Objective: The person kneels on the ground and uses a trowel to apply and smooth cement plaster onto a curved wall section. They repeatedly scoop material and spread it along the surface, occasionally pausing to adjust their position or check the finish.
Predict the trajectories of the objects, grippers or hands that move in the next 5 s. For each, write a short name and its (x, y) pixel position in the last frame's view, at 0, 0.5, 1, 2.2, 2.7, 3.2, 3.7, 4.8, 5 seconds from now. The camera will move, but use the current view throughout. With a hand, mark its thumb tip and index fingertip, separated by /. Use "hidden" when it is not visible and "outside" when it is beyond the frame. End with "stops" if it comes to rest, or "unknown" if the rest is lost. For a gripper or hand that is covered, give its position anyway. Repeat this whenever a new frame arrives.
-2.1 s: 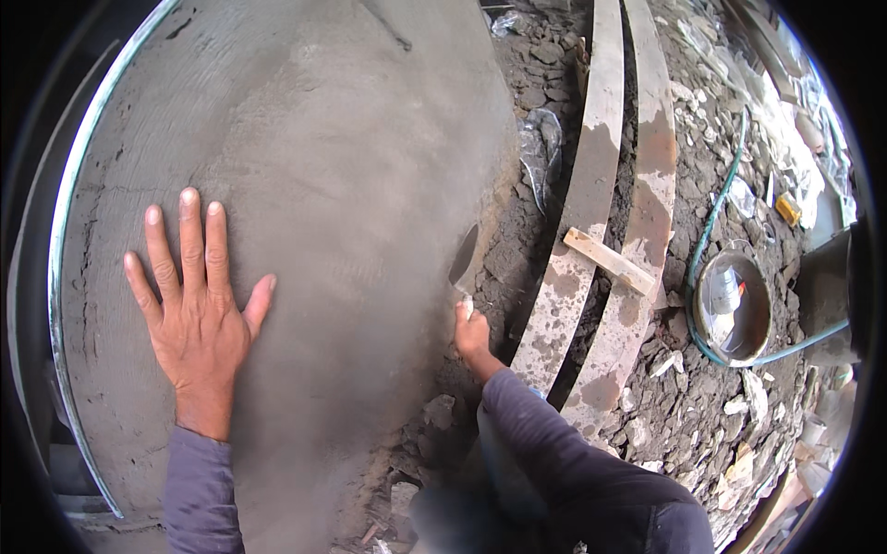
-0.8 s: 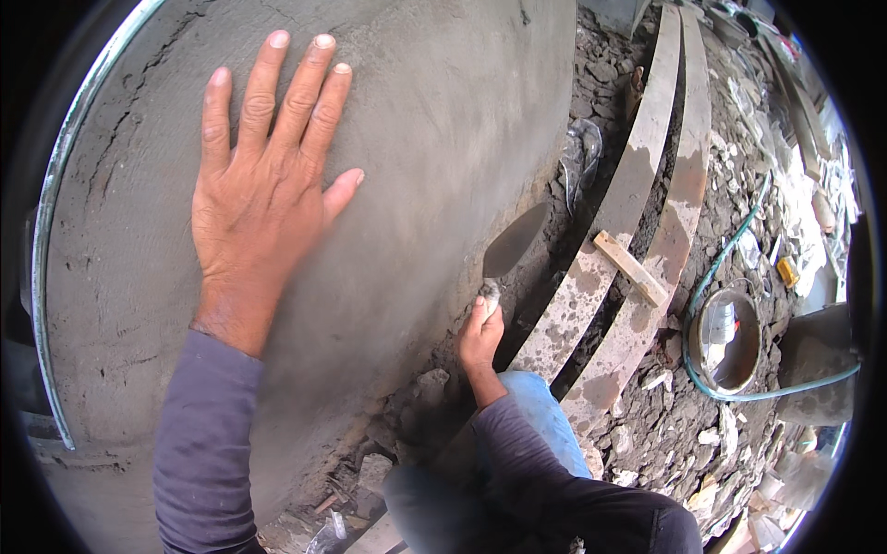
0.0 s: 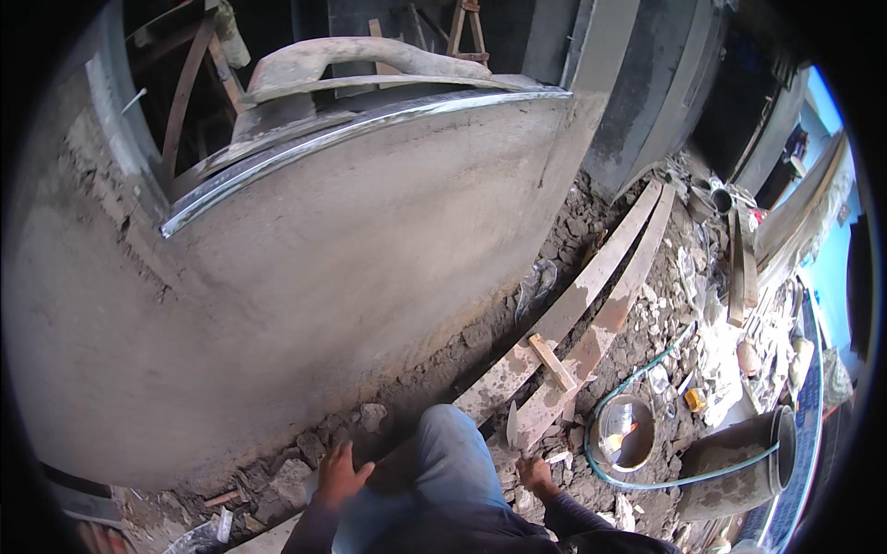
pointed steel trowel with wooden handle: (513, 429) (479, 451) (473, 449) (473, 309) (460, 298) (495, 313) (506, 264) (543, 245) (554, 209)
left hand: (374, 468)/(350, 442) outside/(282, 533) (286, 542)/(255, 517) (315, 285)/(266, 298) (310, 285)/(261, 297) (305, 282)/(259, 290) (311, 268)/(263, 267) (293, 252)/(247, 246) (291, 237)/(241, 231)
right hand: (512, 466)/(526, 463) (481, 484)/(494, 479) (472, 483)/(486, 480) (467, 329)/(463, 340) (467, 332)/(464, 342) (487, 319)/(485, 331) (506, 295)/(501, 305) (538, 258)/(539, 263) (542, 240)/(543, 245)

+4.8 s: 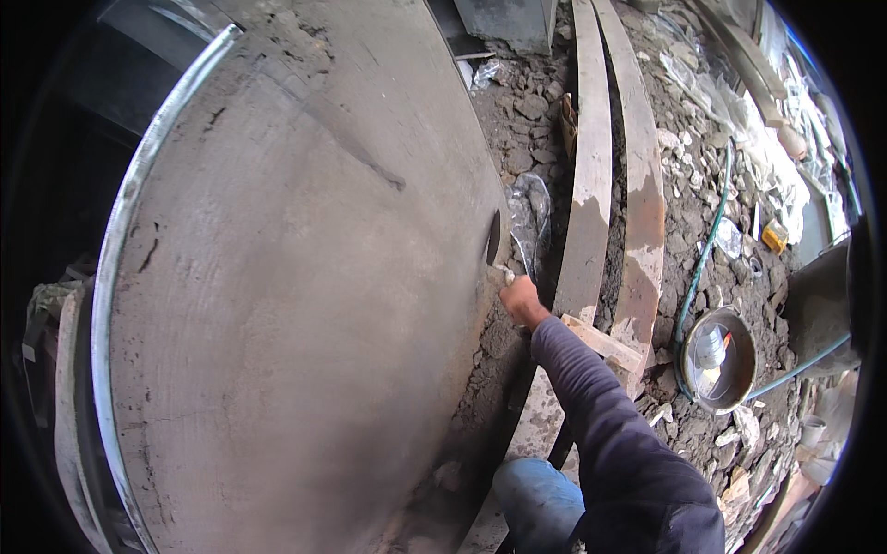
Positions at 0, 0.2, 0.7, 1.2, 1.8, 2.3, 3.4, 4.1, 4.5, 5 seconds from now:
pointed steel trowel with wooden handle: (493, 247) (468, 183) (462, 526) outside outside outside hidden outside outside outside
right hand: (497, 279)/(504, 280) (481, 259)/(489, 261) (486, 547)/(498, 550) outside outside outside outside outside outside outside

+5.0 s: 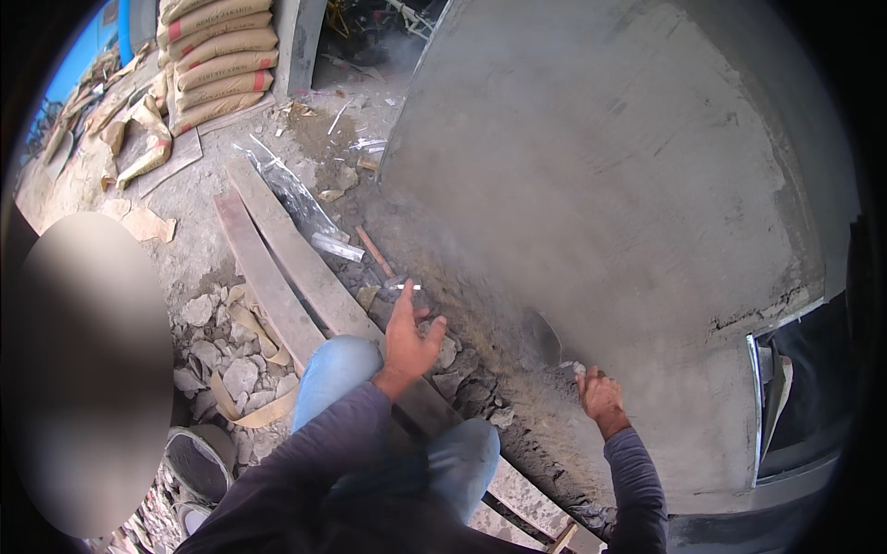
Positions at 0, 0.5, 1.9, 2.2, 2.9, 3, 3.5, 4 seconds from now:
pointed steel trowel with wooden handle: (545, 343) (459, 272) (436, 286) (458, 271) (417, 244) (383, 211) (341, 260) (342, 260)
white cigarette: (407, 287) (335, 239) (256, 252) hidden hidden hidden hidden hidden
left hand: (441, 322)/(409, 282) (360, 260)/(333, 235) (210, 281)/(271, 244) (199, 287)/(274, 249) (267, 256)/(248, 252) (270, 253)/(249, 250) (275, 240)/(254, 237) (277, 234)/(255, 230)
right hand: (580, 379)/(593, 376) (486, 298)/(503, 297) (446, 312)/(464, 314) (472, 299)/(486, 301) (426, 266)/(443, 266) (397, 238)/(414, 239) (352, 262)/(360, 273) (353, 240)/(360, 236)

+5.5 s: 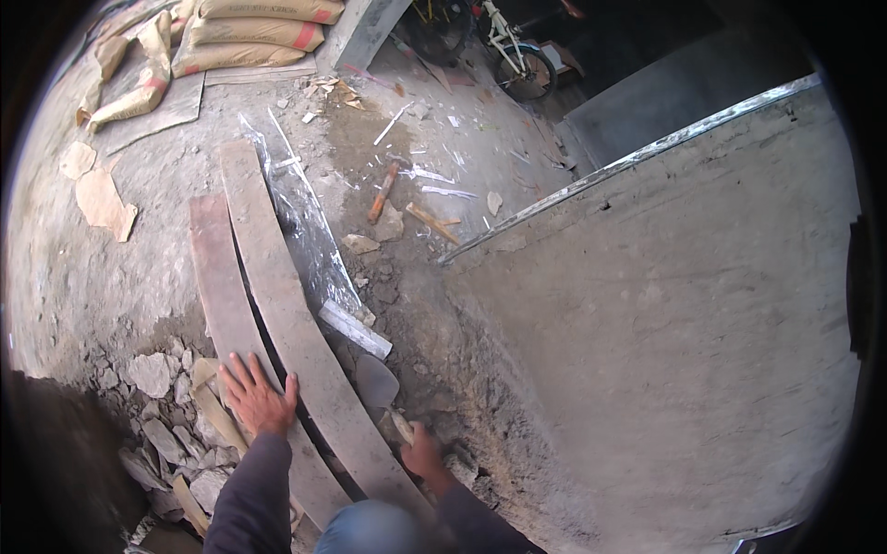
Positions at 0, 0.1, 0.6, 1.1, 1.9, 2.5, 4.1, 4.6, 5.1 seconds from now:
pointed steel trowel with wooden handle: (380, 389) (376, 383) (462, 317) (449, 309) (494, 297) (483, 311) (439, 331) (445, 352) (489, 357)
right hand: (398, 437)/(411, 426) (396, 426)/(407, 416) (449, 366)/(456, 370) (439, 349)/(451, 358) (464, 367)/(475, 366) (464, 384)/(476, 385) (434, 385)/(451, 386) (455, 370)/(470, 373) (478, 396)/(494, 394)

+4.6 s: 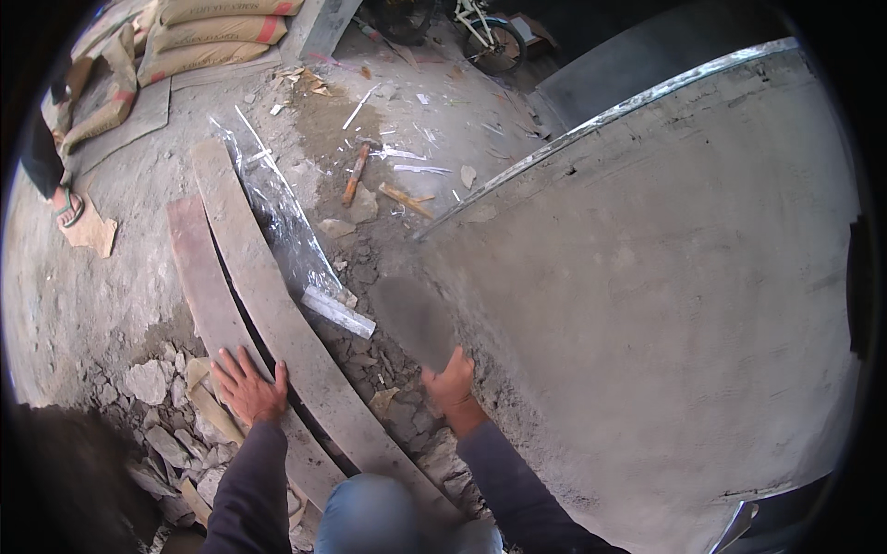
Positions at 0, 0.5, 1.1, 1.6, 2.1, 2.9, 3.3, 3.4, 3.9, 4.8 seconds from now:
pointed steel trowel with wooden handle: (420, 325) (464, 328) (477, 345) (465, 341) (475, 346) (474, 356) (474, 368) (459, 418) outside outside
left hand: (278, 367)/(237, 349) (279, 366)/(237, 349) (280, 368)/(238, 352) (281, 373)/(240, 356) (283, 365)/(242, 348) (282, 368)/(241, 350) (287, 370)/(245, 352) (290, 369)/(248, 351) (484, 486)/(466, 461) outside
right hand: (431, 343)/(447, 344) (457, 367)/(473, 363) (468, 377)/(484, 378) (457, 388)/(471, 385) (461, 388)/(477, 383) (471, 385)/(485, 384) (477, 400)/(492, 400) (476, 432)/(489, 430) outside outside

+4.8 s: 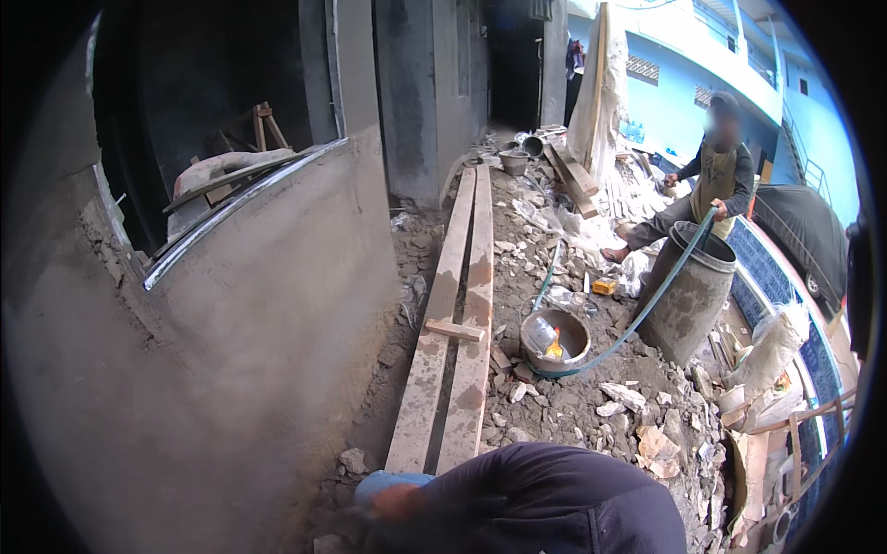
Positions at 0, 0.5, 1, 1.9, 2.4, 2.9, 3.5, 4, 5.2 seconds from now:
pointed steel trowel with wooden handle: (355, 511) outside outside outside outside outside outside outside outside
right hand: (385, 515)/(381, 505) outside/(367, 550) outside unknown

